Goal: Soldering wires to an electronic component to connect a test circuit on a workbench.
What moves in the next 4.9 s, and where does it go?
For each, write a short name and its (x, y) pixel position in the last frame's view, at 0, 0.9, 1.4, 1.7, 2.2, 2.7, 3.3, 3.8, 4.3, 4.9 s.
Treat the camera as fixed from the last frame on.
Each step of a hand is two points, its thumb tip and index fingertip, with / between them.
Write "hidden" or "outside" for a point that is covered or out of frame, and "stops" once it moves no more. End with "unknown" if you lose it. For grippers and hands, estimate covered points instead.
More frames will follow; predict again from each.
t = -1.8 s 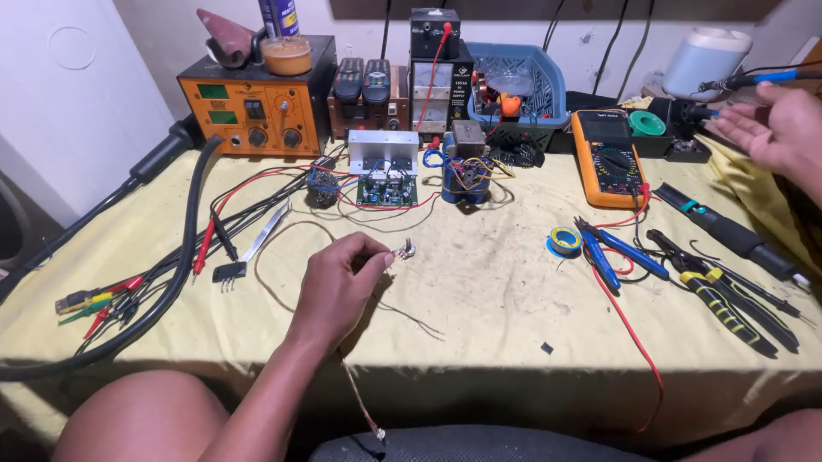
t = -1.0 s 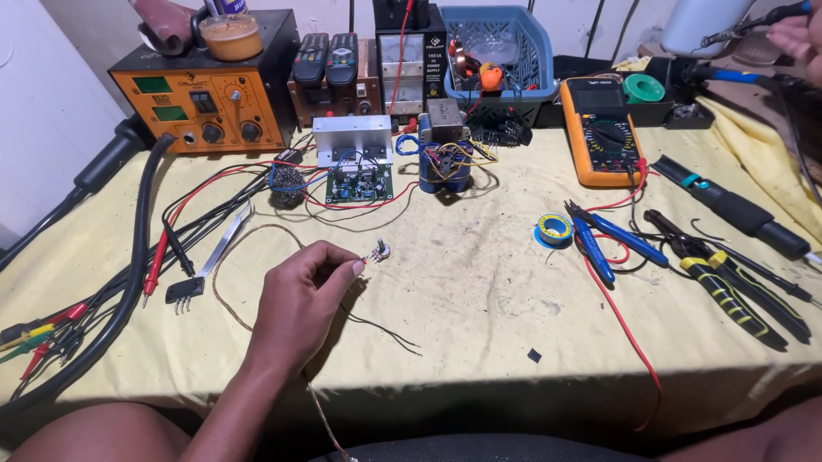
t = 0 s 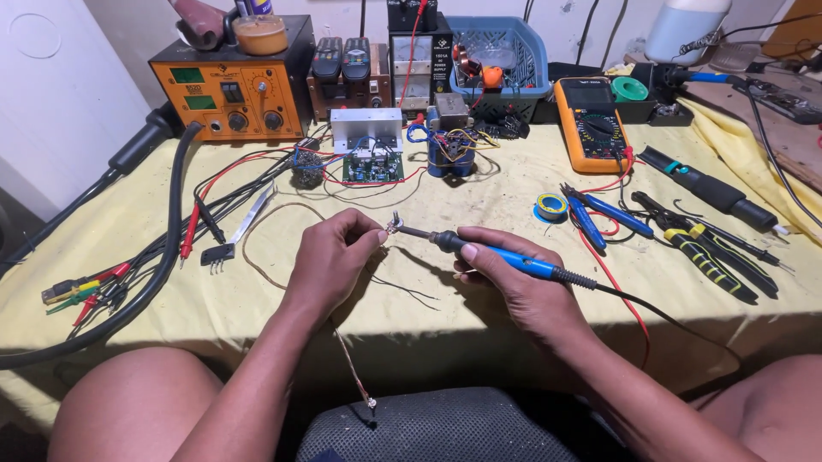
blue soldering iron: (488, 253) (486, 257) (485, 257) (485, 257) (485, 256) (486, 255) (486, 255) (495, 232) (405, 200) (460, 213)
small metal potentiometer: (394, 223) (394, 223) (394, 223) (394, 223) (394, 223) (394, 223) (394, 223) (394, 223) (389, 222) (441, 239)
tan cable with white connector: (265, 277) (264, 280) (264, 280) (264, 280) (262, 278) (264, 278) (263, 278) (260, 275) (257, 278) (269, 297)
left hand: (380, 236)/(383, 238) (381, 239)/(383, 239) (379, 239)/(382, 239) (379, 239)/(382, 239) (378, 237)/(381, 237) (377, 237)/(380, 239) (378, 236)/(380, 238) (369, 220)/(372, 221) (361, 222)/(364, 224) (413, 245)/(418, 247)
right hand: (464, 249)/(462, 230) (460, 255)/(460, 235) (459, 255)/(459, 234) (458, 255)/(458, 234) (459, 253)/(458, 233) (458, 252)/(458, 233) (459, 251)/(459, 232) (461, 214)/(457, 203) (384, 216)/(378, 178) (439, 234)/(435, 196)

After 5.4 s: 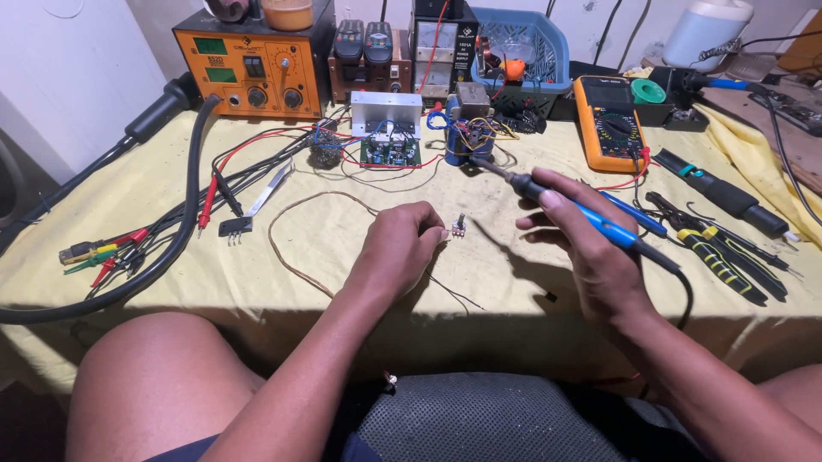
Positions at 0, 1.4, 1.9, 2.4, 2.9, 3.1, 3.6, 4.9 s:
blue soldering iron: (572, 212) (604, 259) (615, 245) (724, 199) (588, 176) (594, 173) (559, 205) (562, 205)
blue and yellow solder spool: (568, 201) (568, 201) (568, 201) (568, 201) (566, 197) (568, 193) (492, 227) (439, 235)
left hand: (439, 234)/(444, 236) (399, 198)/(399, 209) (397, 195)/(394, 189) (390, 183)/(389, 177) (394, 179)/(405, 166) (408, 182)/(420, 166) (497, 216)/(488, 205) (467, 229)/(468, 228)
right hand: (543, 193)/(534, 171) (580, 236)/(568, 219) (581, 235)/(589, 201) (687, 176)/(699, 151) (558, 208)/(569, 160) (558, 201)/(571, 150) (496, 251)/(523, 169) (514, 209)/(527, 169)

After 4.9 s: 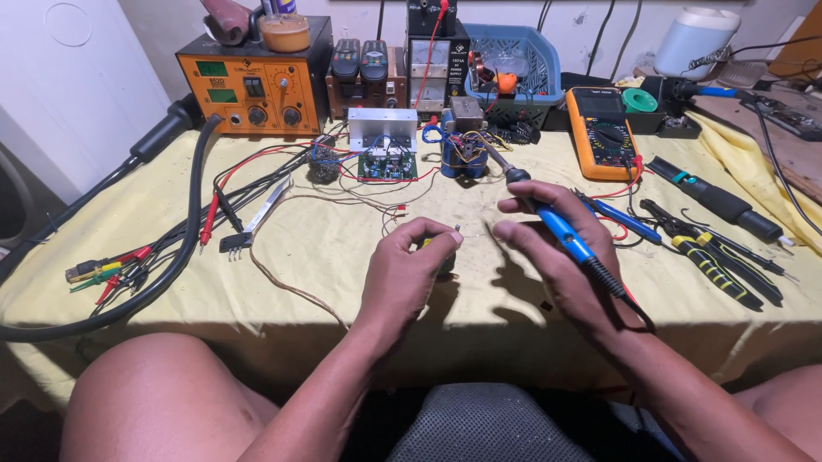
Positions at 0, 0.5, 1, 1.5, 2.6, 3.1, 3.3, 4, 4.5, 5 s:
blue soldering iron: (548, 216) (584, 263) (558, 277) (555, 278) (564, 278) (563, 279) (560, 278) stops
blue and yellow solder spool: (433, 246) (416, 238) (422, 244) (423, 245) (376, 220) (417, 243) (421, 241) stops
left hand: (459, 240)/(461, 239) (435, 236)/(431, 238) (436, 244)/(433, 247) (436, 245)/(432, 248) (402, 211)/(400, 210) (434, 241)/(432, 242) stops
right hand: (503, 220)/(515, 181) (560, 249)/(552, 238) (526, 264)/(527, 254) (522, 264)/(521, 255) (536, 263)/(532, 252) (534, 264)/(530, 255) (529, 266)/(526, 256) (523, 266)/(520, 256) stops

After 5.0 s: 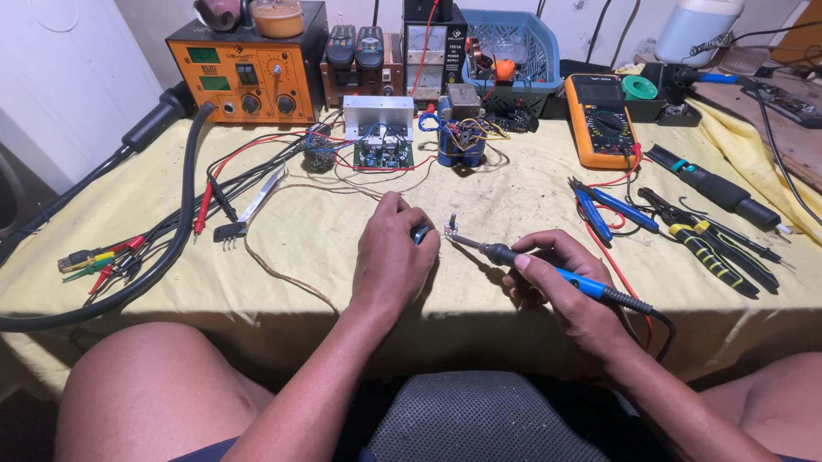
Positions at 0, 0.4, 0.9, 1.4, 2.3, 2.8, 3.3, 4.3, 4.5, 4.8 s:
blue soldering iron: (551, 272) (549, 271) (566, 266) (578, 259) (562, 270) stops
blue and yellow solder spool: (420, 234) (420, 234) (351, 200) (332, 203) (419, 231) stops
left hand: (428, 235)/(428, 240) (430, 235)/(430, 239) (373, 194)/(373, 195) (362, 201)/(355, 202) (436, 233)/(430, 238) stops
right hand: (515, 259)/(512, 249) (515, 258)/(513, 248) (541, 249)/(534, 239) (555, 241)/(550, 233) (531, 255)/(527, 247) stops

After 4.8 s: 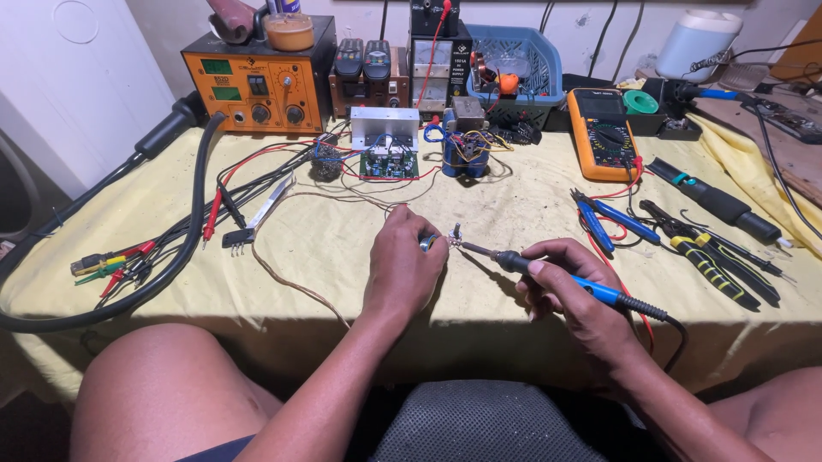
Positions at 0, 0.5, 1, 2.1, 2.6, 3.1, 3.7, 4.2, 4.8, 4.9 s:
blue and yellow solder spool: (426, 241) (429, 241) (429, 240) (425, 232) (436, 240) (436, 239) (433, 235) (364, 204) (340, 204) (334, 207)
left hand: (440, 242)/(436, 245) (441, 241)/(436, 245) (444, 241)/(437, 244) (443, 230)/(439, 234) (447, 240)/(444, 244) (447, 242)/(444, 246) (444, 235)/(442, 238) (386, 200)/(383, 202) (361, 201)/(356, 203) (352, 205)/(347, 208)
right hand: (531, 265)/(526, 256) (527, 265)/(523, 254) (527, 264)/(523, 254) (537, 261)/(531, 251) (536, 264)/(531, 255) (532, 265)/(527, 254) (531, 266)/(527, 255) (528, 269)/(524, 255) (539, 263)/(532, 249) (547, 256)/(540, 243)

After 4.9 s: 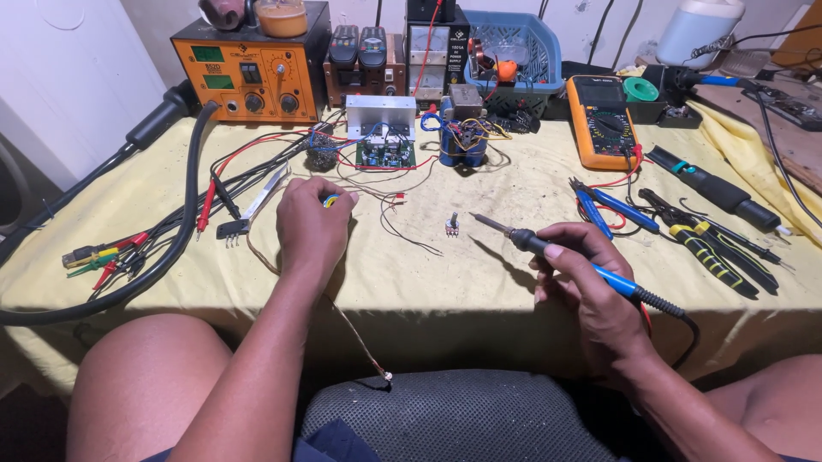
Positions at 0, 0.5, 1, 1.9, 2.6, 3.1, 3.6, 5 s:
blue soldering iron: (574, 262) (576, 260) (579, 258) (570, 266) (559, 265) (556, 264) (554, 266) (567, 262)
tan cable with white connector: (274, 269) (274, 269) (273, 274) (273, 291) stops
blue and yellow solder spool: (330, 200) (317, 218) stops
left hand: (348, 198)/(343, 200) (388, 192)/(384, 183) (400, 201)/(403, 197) (435, 237)/(438, 238) (438, 240)/(438, 247) stops
right hand: (546, 249)/(539, 235) (547, 248)/(541, 233) (552, 247)/(545, 232) (541, 254)/(533, 241) (526, 258)/(521, 242) (523, 258)/(517, 242) (521, 259)/(516, 242) (539, 244)/(528, 231)

